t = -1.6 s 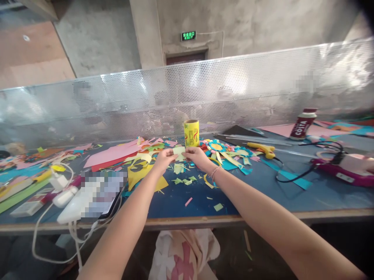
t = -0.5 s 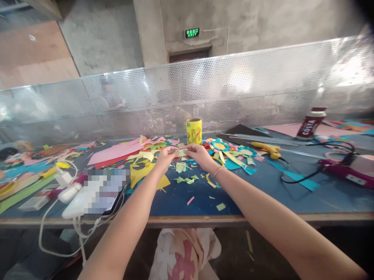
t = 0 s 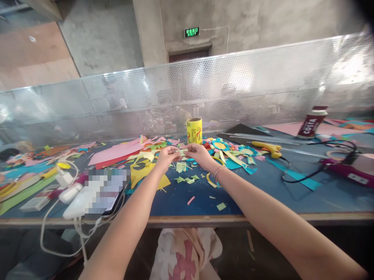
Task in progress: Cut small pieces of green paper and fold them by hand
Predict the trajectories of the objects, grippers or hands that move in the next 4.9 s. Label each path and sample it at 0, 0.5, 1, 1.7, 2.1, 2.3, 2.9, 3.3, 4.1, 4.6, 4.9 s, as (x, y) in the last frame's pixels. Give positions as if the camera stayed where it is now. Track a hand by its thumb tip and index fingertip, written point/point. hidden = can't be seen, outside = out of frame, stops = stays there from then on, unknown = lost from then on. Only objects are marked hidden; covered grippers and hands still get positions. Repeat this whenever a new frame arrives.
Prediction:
right hand: (183, 152)/(183, 150) (184, 152)/(184, 154) (184, 152)/(187, 155) (186, 153)/(181, 155) (183, 154)/(187, 158) (182, 156)/(185, 157) (180, 155)/(187, 157) (182, 151)/(188, 151) (187, 151)/(185, 149) stops

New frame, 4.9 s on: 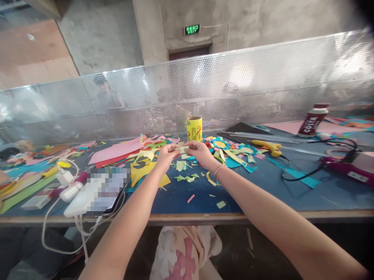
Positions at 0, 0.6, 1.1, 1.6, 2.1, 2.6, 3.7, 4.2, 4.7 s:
right hand: (183, 150)/(184, 147) (184, 149)/(183, 150) (184, 150)/(183, 151) (183, 150)/(184, 152) (187, 152)/(184, 146) (182, 155)/(177, 149) (185, 150)/(182, 147) (187, 150)/(179, 151) (187, 152)/(179, 153)

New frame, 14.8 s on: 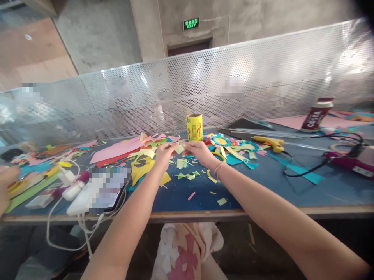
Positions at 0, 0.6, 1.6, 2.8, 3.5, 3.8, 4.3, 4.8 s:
left hand: (179, 143)/(178, 146) (179, 142)/(181, 147) (182, 147)/(181, 150) (178, 145)/(175, 150) (184, 149)/(181, 145) stops
right hand: (183, 146)/(183, 149) (182, 147)/(184, 150) (182, 149)/(183, 151) (181, 153)/(176, 147) (184, 148)/(181, 145) (185, 144)/(187, 147) (184, 146)/(185, 144) (184, 148)/(183, 144)

